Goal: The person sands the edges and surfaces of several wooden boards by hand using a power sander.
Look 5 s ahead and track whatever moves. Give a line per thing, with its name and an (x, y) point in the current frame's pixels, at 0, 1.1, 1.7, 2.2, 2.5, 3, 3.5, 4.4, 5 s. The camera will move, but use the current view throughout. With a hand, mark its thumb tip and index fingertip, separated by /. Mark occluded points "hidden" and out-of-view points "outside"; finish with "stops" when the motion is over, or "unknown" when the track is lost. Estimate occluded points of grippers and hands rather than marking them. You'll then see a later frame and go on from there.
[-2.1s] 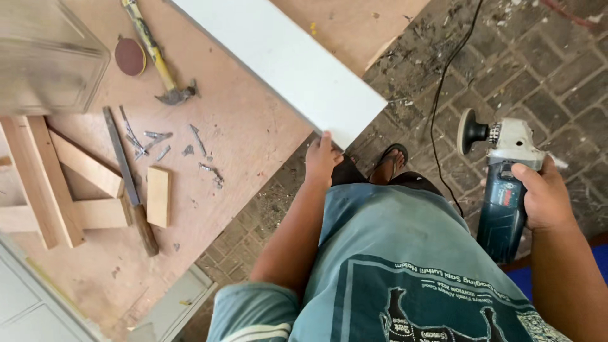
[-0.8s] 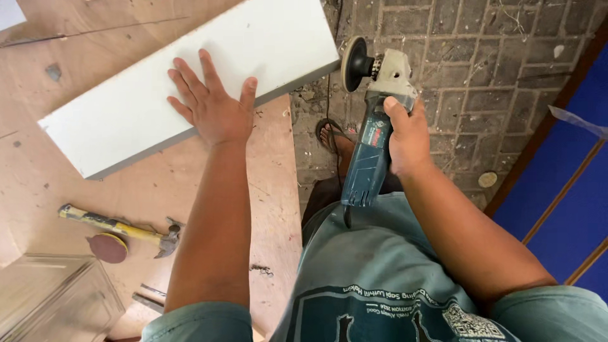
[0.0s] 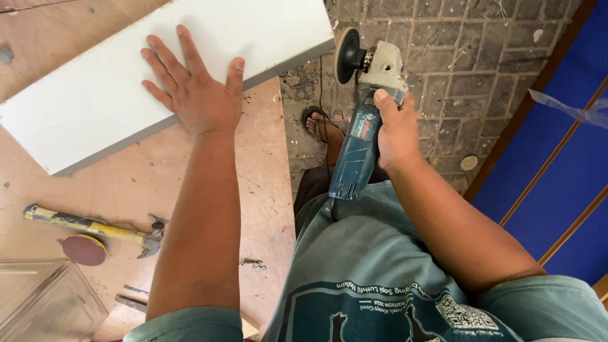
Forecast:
long wooden board with one white face: (171, 76) (167, 71) (156, 72) (68, 9) (153, 68) (221, 88) (221, 94) (226, 102) (226, 100)
blue and grey angle grinder sander: (367, 116) (369, 125) (448, 105) outside outside outside outside (291, 112) (295, 47)
left hand: (239, 55)/(178, 30) (242, 59)/(179, 31) (287, 73)/(289, 6) outside outside (188, 64)/(161, 65) (215, 200)/(187, 202) (222, 193)/(195, 195) (215, 196)/(191, 194)
right hand: (382, 94)/(386, 91) (385, 100)/(387, 98) (481, 71)/(478, 82) outside outside outside outside (286, 144)/(265, 73) (275, 74)/outside

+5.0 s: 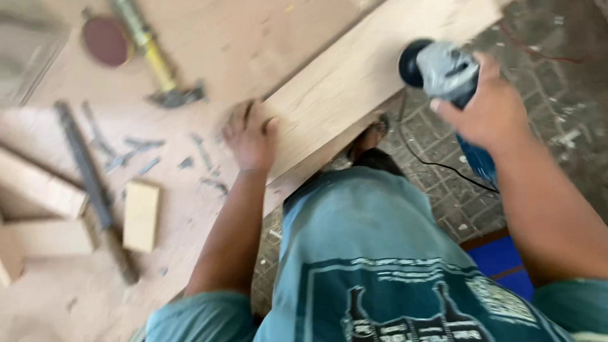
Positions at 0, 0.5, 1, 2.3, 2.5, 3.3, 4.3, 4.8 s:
long wooden board with one white face: (359, 78) (347, 87) (344, 86) (348, 96) (346, 91) (339, 85) (343, 85) (346, 84)
blue and grey angle grinder sander: (461, 105) (329, 183) (296, 202) (272, 154) (268, 149) (265, 165) (286, 129) (334, 103)
left hand: (273, 119)/(257, 100) (267, 108)/(262, 111) (269, 108)/(263, 109) (372, 159)/(349, 133) (358, 154)/(338, 129) (345, 149)/(340, 134) (347, 168)/(340, 147) (346, 179)/(330, 143)
right hand: (436, 104)/(479, 53) (317, 198)/(326, 146) (286, 221)/(285, 171) (277, 172)/(240, 136) (270, 168)/(235, 131) (273, 182)/(240, 146) (275, 146)/(267, 94) (317, 117)/(328, 60)

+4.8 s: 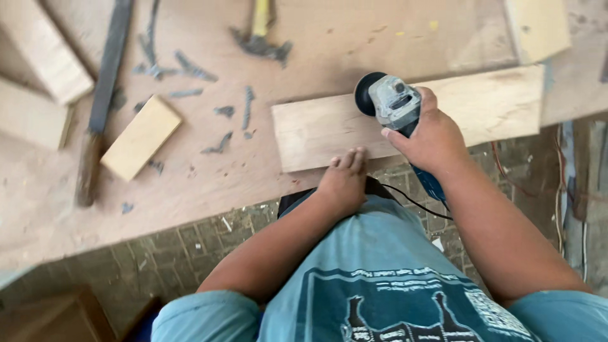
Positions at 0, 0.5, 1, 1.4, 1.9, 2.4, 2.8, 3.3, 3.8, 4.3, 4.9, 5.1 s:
long wooden board with one white face: (409, 119) (413, 118) (416, 118) (412, 123) (360, 140) (357, 142) (362, 147) (363, 144) (356, 146) (361, 144) (351, 143) (352, 146)
blue and grey angle grinder sander: (407, 128) (473, 123) (522, 121) (499, 164) (381, 158) (418, 144) (463, 134) (485, 137) (481, 180) (489, 220) (484, 196) (450, 202)
left hand: (365, 198)/(365, 160) (365, 198)/(364, 160) (365, 190)/(363, 158) (359, 112)/(342, 92) (306, 146)/(292, 123) (307, 148)/(290, 127) (306, 149)/(291, 129) (309, 145)/(289, 126) (307, 148)/(290, 128) (312, 157)/(302, 128) (291, 178)/(278, 140) (293, 178)/(278, 139)
right hand: (386, 132)/(420, 91) (455, 120)/(497, 89) (513, 109)/(568, 90) (488, 154)/(537, 143) (369, 166)/(400, 129) (405, 146)/(444, 120) (451, 127)/(497, 111) (477, 123)/(529, 118) (479, 164)/(521, 170) (492, 205)/(531, 220) (471, 189)/(515, 189) (435, 197)/(475, 184)

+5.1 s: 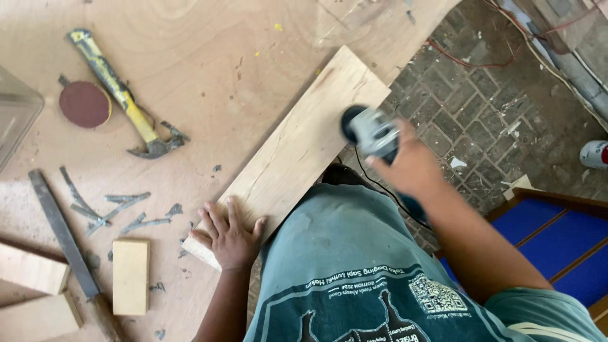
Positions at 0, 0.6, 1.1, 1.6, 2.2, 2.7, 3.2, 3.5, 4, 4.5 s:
long wooden board with one white face: (293, 160) (293, 156) (289, 161) (285, 165) (284, 168) (285, 166) (291, 158) (295, 153) (289, 155) (301, 163)
blue and grey angle grinder sander: (388, 157) (400, 104) (342, 106) (268, 196) (215, 248) (259, 208) (368, 112) (432, 122) (464, 171) (471, 211)
left hand: (264, 220)/(229, 199) (266, 222)/(233, 199) (270, 222)/(236, 198) (257, 242)/(220, 233) (236, 267)/(231, 270) (233, 269)/(229, 274) (234, 268)/(235, 283) (233, 276)/(243, 283) (244, 193)/(220, 181) (272, 193)/(248, 186)
right hand: (371, 163)/(398, 126) (386, 96)/(421, 65) (323, 111)/(348, 64) (262, 213)/(253, 165) (214, 267)/(193, 224) (252, 230)/(245, 178) (355, 113)/(385, 74) (426, 119)/(459, 94) (461, 160)/(492, 145) (471, 197)/(504, 193)

